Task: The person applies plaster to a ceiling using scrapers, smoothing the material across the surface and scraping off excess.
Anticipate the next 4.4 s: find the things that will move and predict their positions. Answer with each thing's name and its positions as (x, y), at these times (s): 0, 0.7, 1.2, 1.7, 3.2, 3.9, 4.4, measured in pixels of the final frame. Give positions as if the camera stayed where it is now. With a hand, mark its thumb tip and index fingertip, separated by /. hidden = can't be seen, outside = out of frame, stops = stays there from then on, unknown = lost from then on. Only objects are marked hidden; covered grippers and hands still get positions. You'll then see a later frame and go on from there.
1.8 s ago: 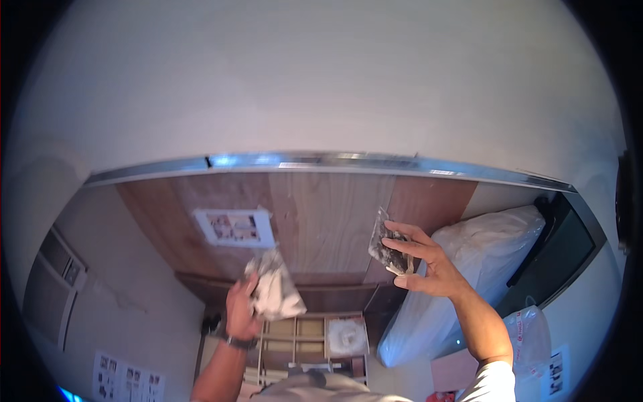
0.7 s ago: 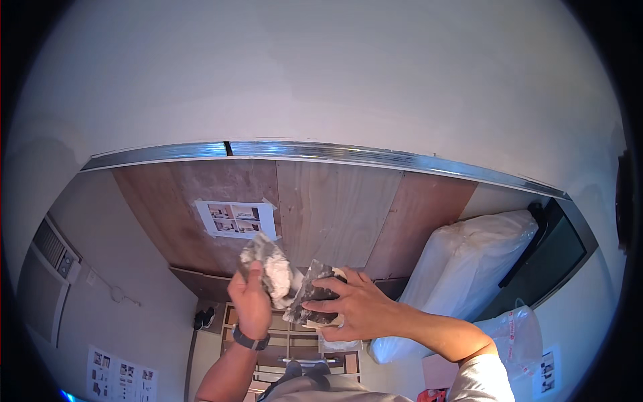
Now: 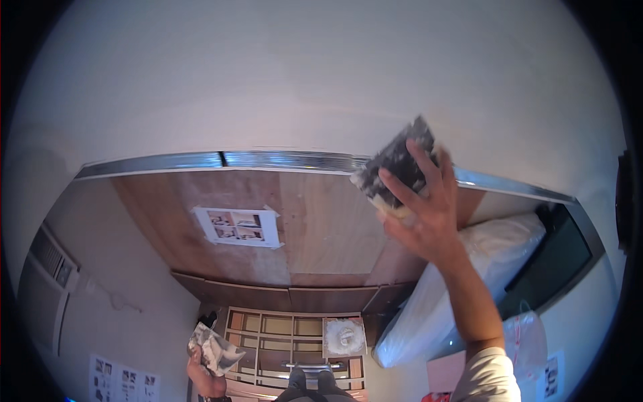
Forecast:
shiny metal scraper with plaster lump: (216, 350) (220, 347) (224, 341) (237, 337) (236, 339) (255, 338) (248, 343)
dark scraper with cream grip: (398, 169) (307, 100) (370, 104) (470, 131) (422, 129) (495, 159) (371, 294)
left hand: (195, 347)/(200, 338) (199, 344)/(204, 337) (206, 338)/(211, 329) (218, 333)/(223, 324) (217, 335)/(223, 328) (235, 336)/(238, 329) (226, 341)/(234, 329)
right hand: (389, 214)/(385, 176) (319, 134)/(310, 118) (376, 138)/(361, 121) (472, 157)/(463, 144) (424, 159)/(415, 145) (492, 189)/(489, 168) (371, 318)/(347, 275)

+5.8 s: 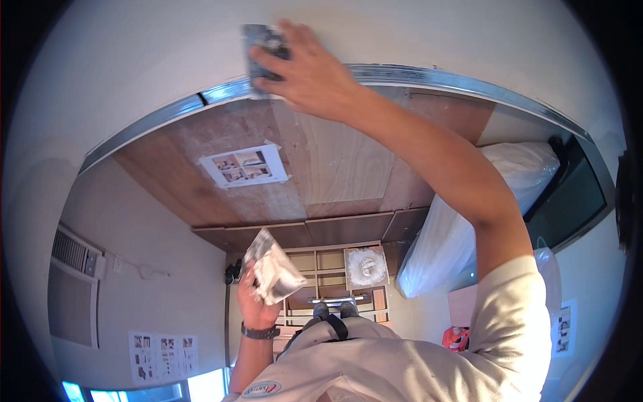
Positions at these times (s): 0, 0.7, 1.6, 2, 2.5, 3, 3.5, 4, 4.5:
shiny metal scraper with plaster lump: (272, 267) (250, 279) (295, 224) (285, 213) (271, 216) (238, 244) (250, 271) (237, 246) (248, 240)
dark scraper with cream grip: (267, 59) (439, 49) (388, 204) (345, 222) (324, 221) (347, 204) outside outside outside
left hand: (251, 268)/(257, 254) (231, 280)/(237, 267) (270, 210)/(279, 201) (268, 193)/(278, 188) (251, 196)/(261, 187) (217, 238)/(221, 225) (229, 271)/(237, 265) (218, 243)/(222, 235) (226, 239)/(233, 226)
right hand: (283, 90)/(264, 81) (433, 87)/(420, 53) (406, 248)/(383, 212) (372, 267)/(342, 246) (361, 265)/(322, 251) (400, 195)/(338, 180) outside outside outside

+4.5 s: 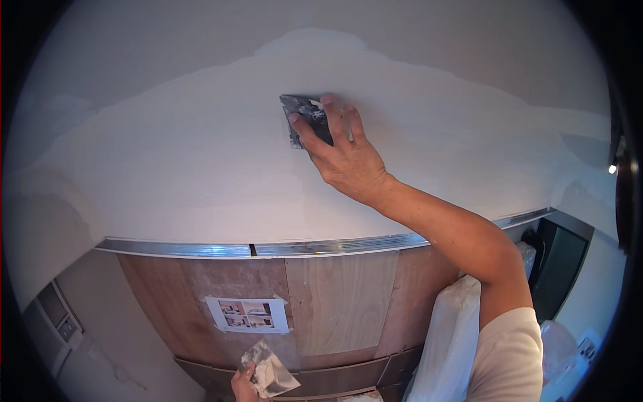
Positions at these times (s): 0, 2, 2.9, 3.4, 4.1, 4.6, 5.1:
shiny metal scraper with plaster lump: (268, 371) (262, 396) outside (212, 379) (246, 373) (248, 381) (268, 382)
dark scraper with cream grip: (306, 121) (439, 167) (290, 125) (377, 132) (458, 145) (483, 154) (462, 211)
left hand: (247, 367)/(253, 358) (243, 391)/(249, 387) outside/(217, 400) (208, 391)/(202, 389) (264, 392)/(245, 380) (263, 393)/(247, 385) (254, 379)/(264, 377)
right hand: (324, 153)/(322, 141) (441, 188)/(432, 176) (320, 169)/(319, 155) (390, 164)/(392, 155) (458, 164)/(453, 151) (482, 172)/(478, 162) (455, 238)/(458, 214)

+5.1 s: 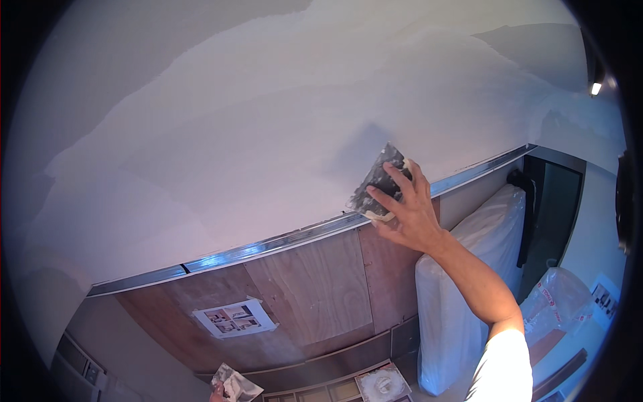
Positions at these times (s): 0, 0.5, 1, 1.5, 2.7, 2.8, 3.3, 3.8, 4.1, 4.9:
shiny metal scraper with plaster lump: (235, 385) (232, 388) (217, 386) (214, 389) (225, 373) (223, 372) (232, 378) (210, 371) (201, 373) (192, 366)
dark scraper with cream grip: (382, 184) (393, 143) (426, 122) (363, 120) (259, 342) (258, 350) (255, 373) (261, 376) (280, 370) (408, 93)
left hand: (220, 383)/(231, 380) (234, 396)/(229, 388) (209, 394)/(216, 389) (209, 390)/(217, 386) (200, 369)/(210, 361) (200, 367)/(210, 360) (215, 362)/(226, 359) (191, 358)/(198, 353) (178, 367)/(185, 362) (178, 369)/(189, 364)
right hand: (381, 218)/(373, 190) (381, 159)/(391, 130) (431, 106)/(427, 109) (362, 104)/(371, 102) (284, 329)/(246, 329) (284, 343)/(249, 334) (293, 397)/(256, 388) (288, 393)/(262, 380) (308, 349)/(269, 361) (424, 95)/(408, 85)

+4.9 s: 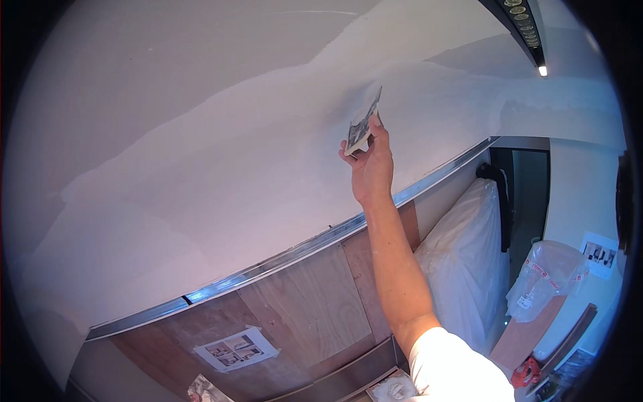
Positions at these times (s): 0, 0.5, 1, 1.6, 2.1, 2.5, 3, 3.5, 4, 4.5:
shiny metal scraper with plaster lump: (207, 391) outside outside outside outside outside outside outside outside outside
dark scraper with cream grip: (364, 121) (344, 114) (228, 138) (117, 204) (155, 233) (362, 136) (274, 139) (120, 210) (143, 253) (356, 150)
left hand: (194, 395)/(203, 391) outside outside outside outside outside outside outside outside outside
right hand: (375, 120)/(364, 114) (349, 106)/(349, 101) (208, 142)/(246, 121) (93, 213)/(126, 186) (144, 247)/(164, 213) (362, 128)/(369, 120) (267, 131)/(286, 120) (95, 221)/(126, 194) (135, 274)/(150, 233) (353, 139)/(364, 132)

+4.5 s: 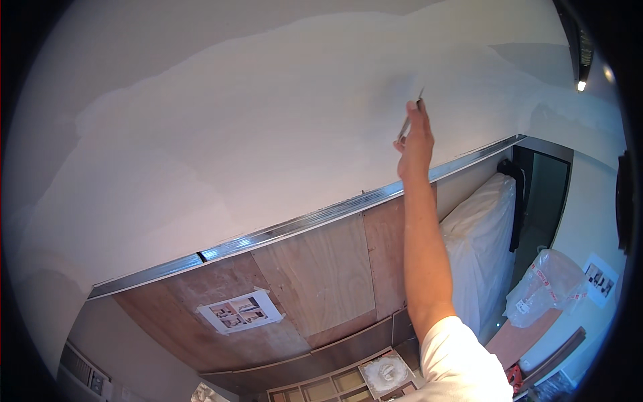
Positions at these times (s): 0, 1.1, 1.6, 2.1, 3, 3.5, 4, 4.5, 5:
shiny metal scraper with plaster lump: (207, 394) outside outside (229, 364) (227, 373) (189, 360) (202, 370) (200, 364) (189, 370)
dark scraper with cream grip: (410, 117) (165, 165) (184, 273) (255, 365) (256, 354) (276, 326) (427, 103) (425, 81) (408, 73)
left hand: (200, 401)/(205, 396) outside outside/(186, 401) (208, 361)/(213, 350) (209, 360)/(216, 352) (166, 353)/(171, 345) (182, 365)/(190, 358) (182, 365)/(189, 362) (175, 372)/(182, 369)
right hand: (412, 105)/(417, 101) (136, 175)/(173, 154) (208, 265)/(178, 263) (281, 386)/(246, 366) (298, 373)/(266, 372) (307, 314)/(268, 316) (453, 116)/(424, 97) (444, 86)/(422, 80) (425, 70)/(410, 64)

